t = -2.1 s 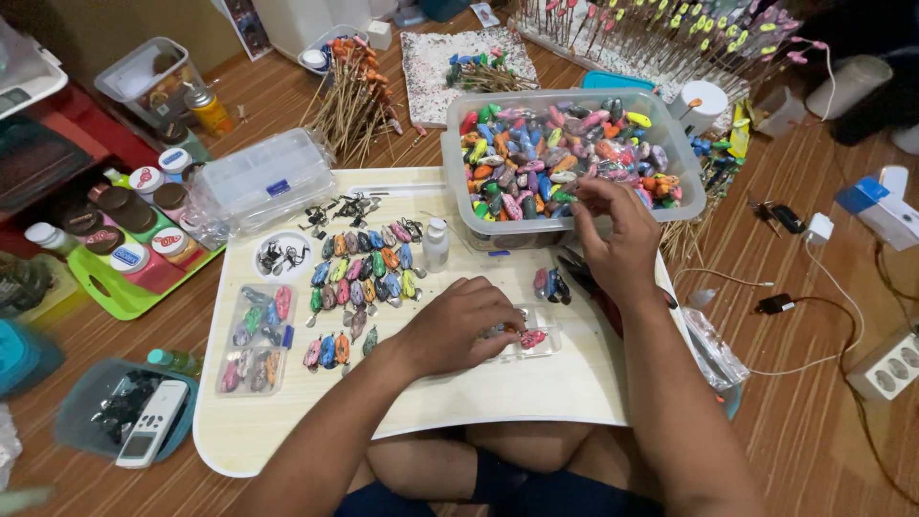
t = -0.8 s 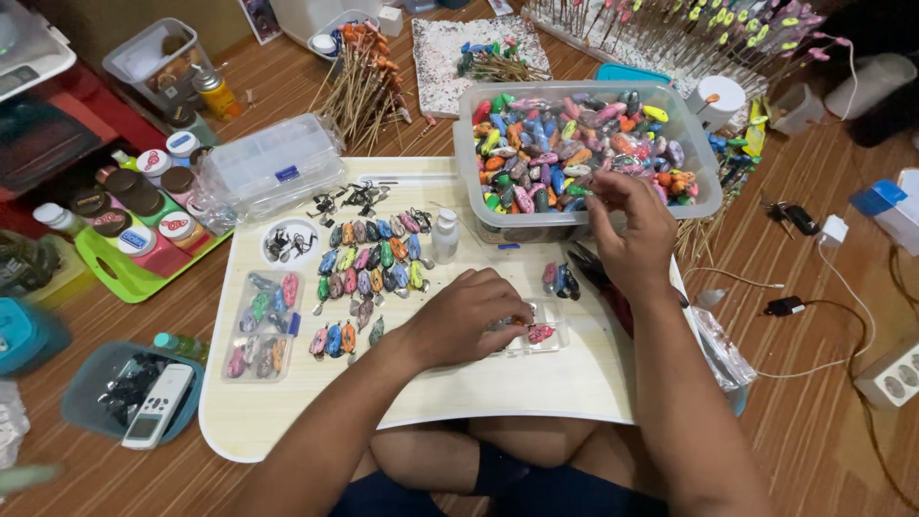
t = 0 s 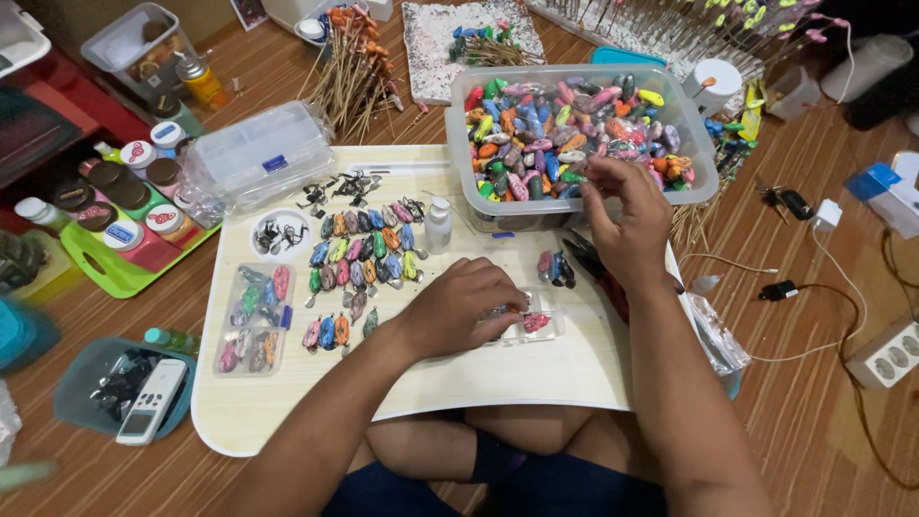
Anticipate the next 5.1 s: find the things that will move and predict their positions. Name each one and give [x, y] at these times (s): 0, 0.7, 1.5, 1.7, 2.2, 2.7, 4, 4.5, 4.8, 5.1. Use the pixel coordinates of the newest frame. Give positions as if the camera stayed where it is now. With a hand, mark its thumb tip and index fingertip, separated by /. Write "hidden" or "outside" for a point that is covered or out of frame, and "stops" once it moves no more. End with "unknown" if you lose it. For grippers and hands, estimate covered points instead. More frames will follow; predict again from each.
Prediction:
green frog lure: [572, 177] [570, 177] [539, 201] [524, 221] [518, 230] hidden [502, 332] [508, 328] stops
orange frog lure: hidden hidden [486, 248] [485, 248] [490, 244] [457, 262] [480, 268] [508, 298] [548, 292] [549, 303]
left hand: [520, 319]/[520, 311] [519, 316]/[521, 307] [476, 238]/[494, 225] [476, 238]/[494, 223] [494, 258]/[496, 224] [496, 255]/[500, 240] [487, 280]/[498, 222] [503, 306]/[523, 246] [534, 357]/[539, 258] [529, 354]/[534, 261]
right hand: [584, 181]/[592, 157] [582, 181]/[590, 158] [550, 206]/[561, 176] [534, 222]/[547, 195] [524, 229]/[532, 205] [508, 245]/[506, 244] [518, 329]/[509, 311] [518, 304]/[516, 294] [558, 287]/[559, 281] [558, 298]/[555, 294]

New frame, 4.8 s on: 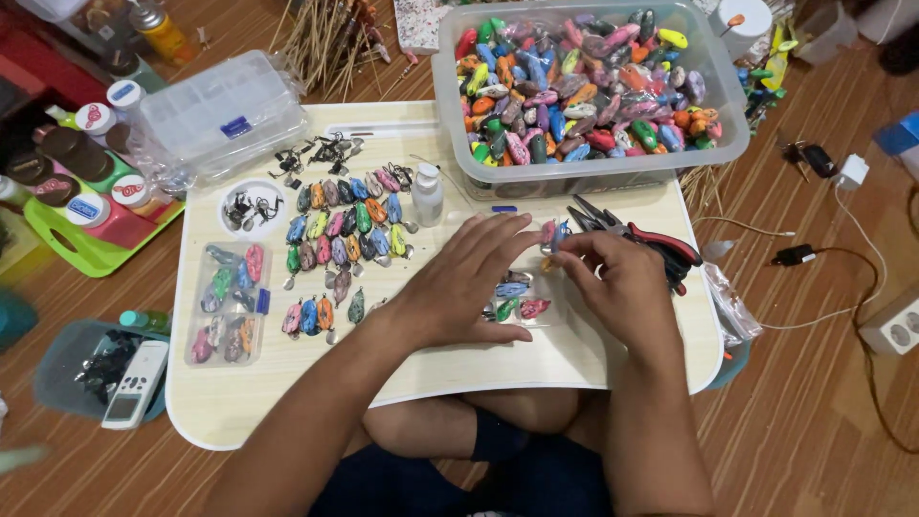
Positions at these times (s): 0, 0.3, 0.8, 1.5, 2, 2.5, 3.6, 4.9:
left hand: [533, 338]/[539, 229] [527, 332]/[534, 232] [527, 328]/[533, 234] [524, 327]/[532, 241] [510, 253]/[506, 192] [503, 248]/[496, 187] [474, 226]/[491, 173] [565, 104]/[587, 42]
right hand: [560, 260]/[562, 253] [560, 271]/[557, 267] [558, 276]/[552, 269] [553, 259]/[558, 252] [590, 182]/[596, 173] [579, 140]/[575, 124] [583, 141]/[575, 129] [583, 144]/[582, 128]

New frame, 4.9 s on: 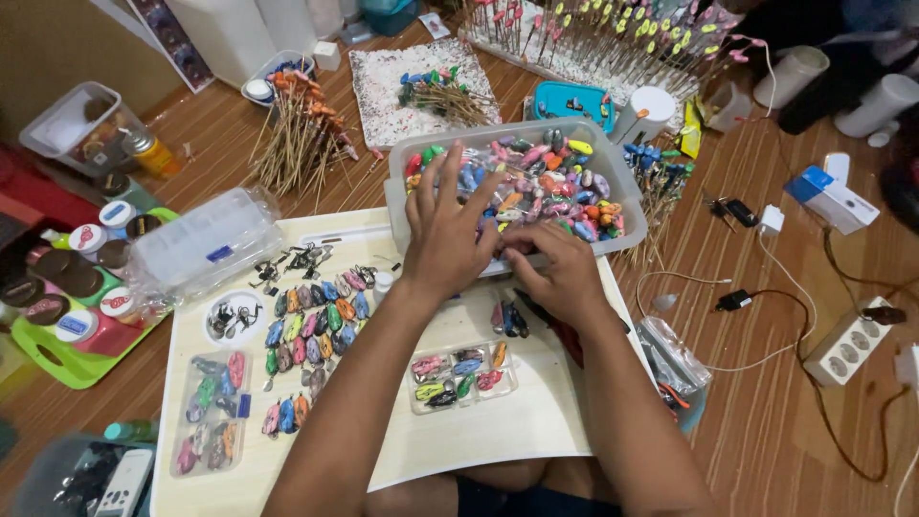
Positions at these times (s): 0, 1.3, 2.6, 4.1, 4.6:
clear plastic bag of lures: [520, 181] [512, 208] [499, 213] [476, 185] [463, 186]
left hand: [490, 219]/[499, 173] [476, 218]/[465, 210] [494, 207]/[501, 188] [488, 241]/[483, 220] [497, 241]/[487, 220]
right hand: [506, 253]/[503, 241] [535, 180]/[530, 153] [516, 211]/[514, 188] [505, 219]/[516, 193] [509, 220]/[523, 193]

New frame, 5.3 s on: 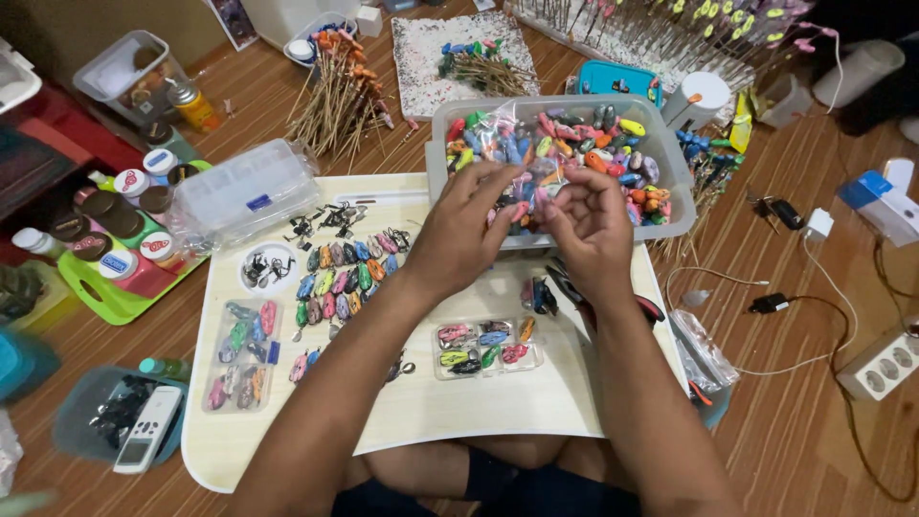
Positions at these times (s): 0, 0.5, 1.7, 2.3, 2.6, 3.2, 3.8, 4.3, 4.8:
light pink frog lure: [543, 201] [490, 240] [494, 262] [495, 266] [496, 264] [508, 272] [545, 348] stops
left hand: [515, 209]/[524, 169] [492, 255]/[489, 214] [477, 261]/[478, 247] [478, 265]/[478, 250] [480, 269]/[480, 254] [476, 271]/[478, 257] [459, 285]/[473, 270] [458, 282]/[480, 263] [457, 285]/[478, 264]
right hand: [550, 208]/[572, 173] [492, 253]/[498, 218] [484, 268]/[497, 253] [486, 273]/[499, 261] [488, 274]/[506, 267] [501, 284]/[525, 262] [551, 356]/[539, 329] [550, 355]/[549, 350] [553, 353]/[550, 347]

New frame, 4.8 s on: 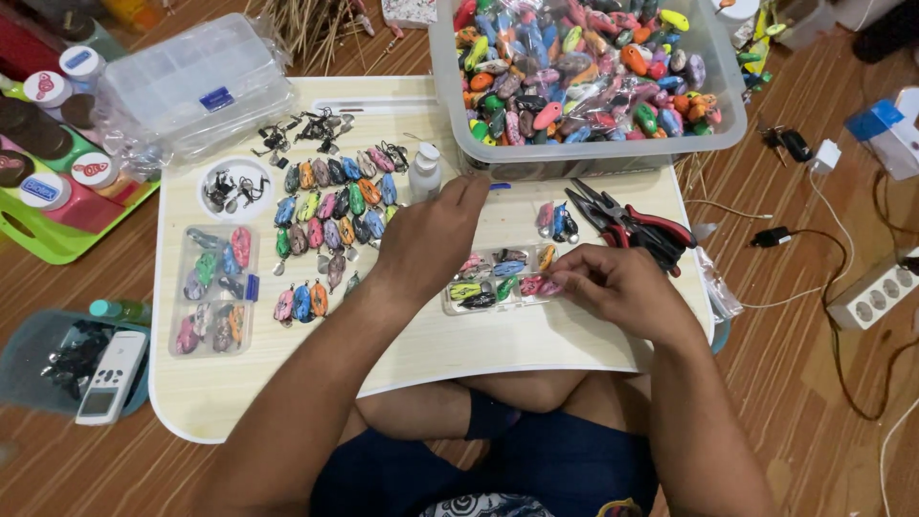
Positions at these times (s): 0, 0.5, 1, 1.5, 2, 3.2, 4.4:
light pink frog lure: [550, 286] [547, 290] [543, 301] [538, 303] hidden hidden [530, 278]
red-pink patterned frog lure: [531, 286] [531, 286] [531, 286] [531, 286] [530, 297] [531, 297] [525, 245]
left hand: [458, 209]/[483, 185] [469, 209]/[472, 195] [468, 209]/[468, 196] [459, 209]/[473, 199] [462, 206]/[478, 195] [477, 264]/[472, 259] [504, 278]/[483, 265]
right hand: [563, 285]/[558, 278] [558, 289]/[553, 283] [556, 309]/[553, 295] [560, 298]/[559, 288] [544, 312]/[527, 289] [539, 309]/[538, 299] [534, 247]/[523, 238]

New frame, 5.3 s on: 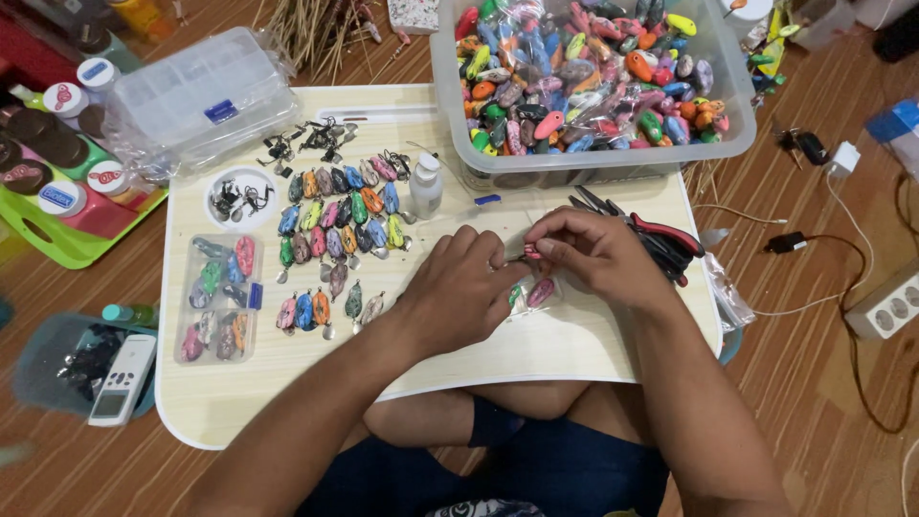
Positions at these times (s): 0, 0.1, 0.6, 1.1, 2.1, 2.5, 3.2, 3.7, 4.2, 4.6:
red-pink patterned frog lure: [531, 251] [532, 252] [530, 253] [533, 250] [530, 254] [530, 248] [497, 280] stops
blue frog lure: hidden hidden hidden hidden hidden [500, 255] [469, 251] [495, 246] [533, 261] [558, 270]
left hand: [504, 283]/[516, 273] [504, 283]/[516, 274] [504, 290]/[516, 276] [506, 287]/[511, 282] [504, 292]/[521, 276] [498, 259]/[513, 243] [481, 254]/[495, 238] [506, 262]/[495, 203] [513, 270]/[511, 209] [492, 252]/[508, 241]
right hand: [545, 250]/[535, 243] [544, 250]/[534, 243] [540, 251]/[529, 244] [542, 244]/[528, 236] [541, 245]/[526, 237] [543, 243]/[533, 237] [509, 294]/[507, 287] [521, 275]/[507, 236] [522, 288]/[528, 275] [568, 276]/[567, 261]

